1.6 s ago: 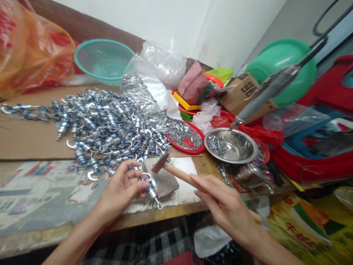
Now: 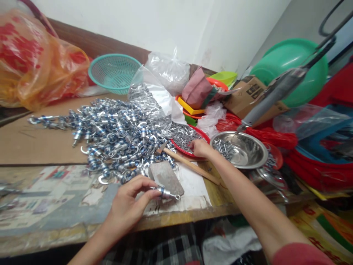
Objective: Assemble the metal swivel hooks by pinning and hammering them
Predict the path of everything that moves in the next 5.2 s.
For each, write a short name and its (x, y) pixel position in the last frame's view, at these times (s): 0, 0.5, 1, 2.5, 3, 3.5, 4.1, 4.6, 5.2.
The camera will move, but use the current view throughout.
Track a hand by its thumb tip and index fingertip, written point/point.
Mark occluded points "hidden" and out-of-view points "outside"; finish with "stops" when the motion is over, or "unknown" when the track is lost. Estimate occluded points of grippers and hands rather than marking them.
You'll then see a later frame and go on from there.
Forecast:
wooden-handled hammer: (189, 165) (189, 165) (189, 165) (189, 165) (189, 165) (189, 165) (189, 165) (186, 163) (195, 202)
silver and blue swivel hook: (162, 191) (161, 193) (156, 190) (159, 199) (157, 198) (158, 197) (156, 194) (157, 199) (157, 198)
left hand: (157, 189)/(158, 192) (157, 193)/(160, 190) (156, 193)/(159, 186) (160, 192)/(153, 173) (157, 191)/(152, 173) (156, 193)/(153, 175) (158, 194)/(160, 188) (158, 193)/(159, 191) (156, 194)/(147, 178)
right hand: (189, 150)/(189, 147) (185, 148)/(184, 147) (162, 188)/(157, 190) (189, 151)/(186, 149) (189, 144)/(187, 142) (170, 188)/(159, 190) (159, 207)/(159, 209) (179, 163)/(180, 161) (204, 206)/(189, 188)

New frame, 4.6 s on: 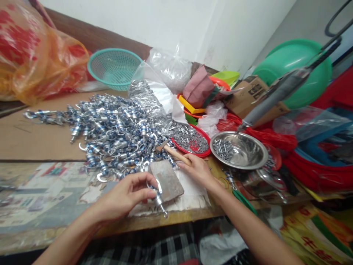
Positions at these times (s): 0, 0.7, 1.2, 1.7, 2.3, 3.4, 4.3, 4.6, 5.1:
wooden-handled hammer: (186, 161) (196, 201) (197, 173) (197, 181) stops
silver and blue swivel hook: (158, 197) (157, 197) (120, 174) hidden hidden hidden hidden hidden hidden
silver and blue swivel hook: (91, 156) (91, 156) (91, 156) (91, 156) (85, 154) (156, 185) (155, 193) (156, 195) (157, 197)
left hand: (159, 191)/(159, 189) (157, 193)/(148, 175) (110, 174)/(99, 161) (83, 163)/(87, 158) (88, 161)/(85, 155) (155, 186)/(159, 181) (158, 197)/(153, 174) (156, 187)/(149, 167) (157, 188)/(151, 164)
right hand: (180, 162)/(181, 159) (205, 205)/(191, 187) (195, 179)/(192, 166) (188, 155)/(184, 152) (187, 143)/(186, 144) (158, 183)/(156, 188) (160, 204)/(154, 197) (193, 148)/(188, 141) (190, 147)/(187, 144)

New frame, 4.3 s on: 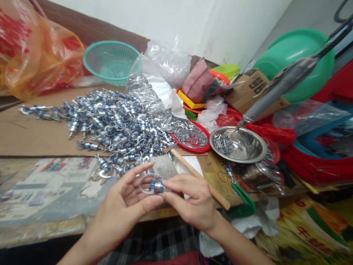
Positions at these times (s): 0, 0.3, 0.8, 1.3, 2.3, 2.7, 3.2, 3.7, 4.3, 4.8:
wooden-handled hammer: (197, 176) (197, 176) (197, 176) (197, 176) (194, 174) (205, 180) (196, 180) (199, 170) stops
silver and blue swivel hook: (156, 187) (156, 189) (157, 191) (158, 191) (157, 192) (158, 192) (158, 192) (162, 210) (163, 187) (164, 178)
left hand: (158, 190)/(153, 168) (156, 181)/(149, 162) (158, 182)/(151, 159) (156, 183)/(149, 160) (157, 183)/(149, 159) (157, 183)/(149, 159) (157, 182)/(152, 164) (163, 202)/(164, 196) (162, 183)/(161, 183) (160, 178)/(162, 176)
right hand: (160, 198)/(154, 190) (192, 143)/(187, 136) (190, 143)/(187, 140) (164, 184)/(160, 188) (187, 167)/(187, 170) (212, 198)/(202, 176) (198, 186)/(189, 171) (173, 163)/(168, 158) (190, 140)/(190, 135) (186, 143)/(185, 143)

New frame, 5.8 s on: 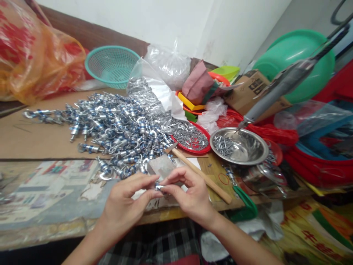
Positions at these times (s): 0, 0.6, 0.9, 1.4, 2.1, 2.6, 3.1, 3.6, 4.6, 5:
wooden-handled hammer: (200, 173) (200, 173) (200, 173) (200, 173) (200, 173) (200, 173) (193, 167) (212, 176) (195, 170) (195, 170)
left hand: (157, 189)/(163, 180) (158, 184)/(160, 192) (161, 191)/(156, 172) (164, 184)/(155, 163) (161, 185)/(154, 162) (160, 185)/(154, 162) (161, 186)/(154, 162) (162, 186)/(154, 162) (157, 176)/(160, 182) (159, 178)/(163, 181)
right hand: (162, 187)/(166, 182) (175, 198)/(160, 195) (163, 197)/(157, 193) (194, 144)/(189, 134) (166, 175)/(161, 181) (160, 194)/(156, 192) (190, 164)/(187, 161) (213, 192)/(203, 173) (183, 135)/(184, 130) (189, 138)/(186, 138)

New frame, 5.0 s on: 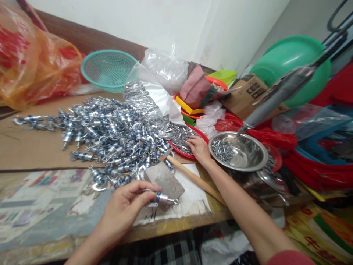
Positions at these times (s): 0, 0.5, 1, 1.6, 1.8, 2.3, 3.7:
silver and blue swivel hook: (161, 198) (164, 201) (162, 206) (161, 209) (157, 212) (158, 201) (158, 203)
left hand: (156, 190)/(160, 192) (159, 202)/(157, 175) (157, 204)/(164, 199) (154, 209)/(160, 207) (154, 211)/(159, 206) (160, 198)/(153, 173) (159, 201)/(160, 192)
right hand: (188, 143)/(185, 143) (170, 180)/(166, 180) (169, 216)/(164, 205) (178, 228)/(162, 218) (174, 219)/(158, 214) (192, 149)/(186, 147) (173, 199)/(155, 196)

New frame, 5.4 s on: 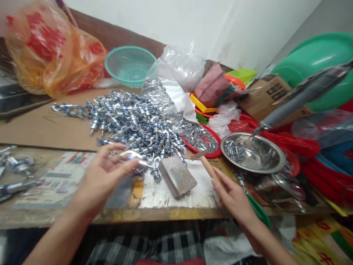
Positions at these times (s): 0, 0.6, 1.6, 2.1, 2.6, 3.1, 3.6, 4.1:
wooden-handled hammer: (215, 177) (217, 184) stops
silver and blue swivel hook: (106, 142) (106, 142) (173, 187) (173, 190) (174, 198) (175, 193) stops
left hand: (152, 166)/(143, 155) (96, 139)/(96, 134) (170, 189)/(172, 192) (172, 189)/(177, 193) (172, 188)/(175, 195) (178, 196)/(170, 178) (178, 182)/(167, 166) (175, 184)/(165, 164)
right hand: (212, 183)/(209, 168) (202, 150)/(198, 146) (177, 176)/(170, 179) (182, 191)/(172, 193) (188, 200)/(176, 197) (178, 203)/(175, 198) (200, 142)/(193, 140) (174, 181)/(170, 173)

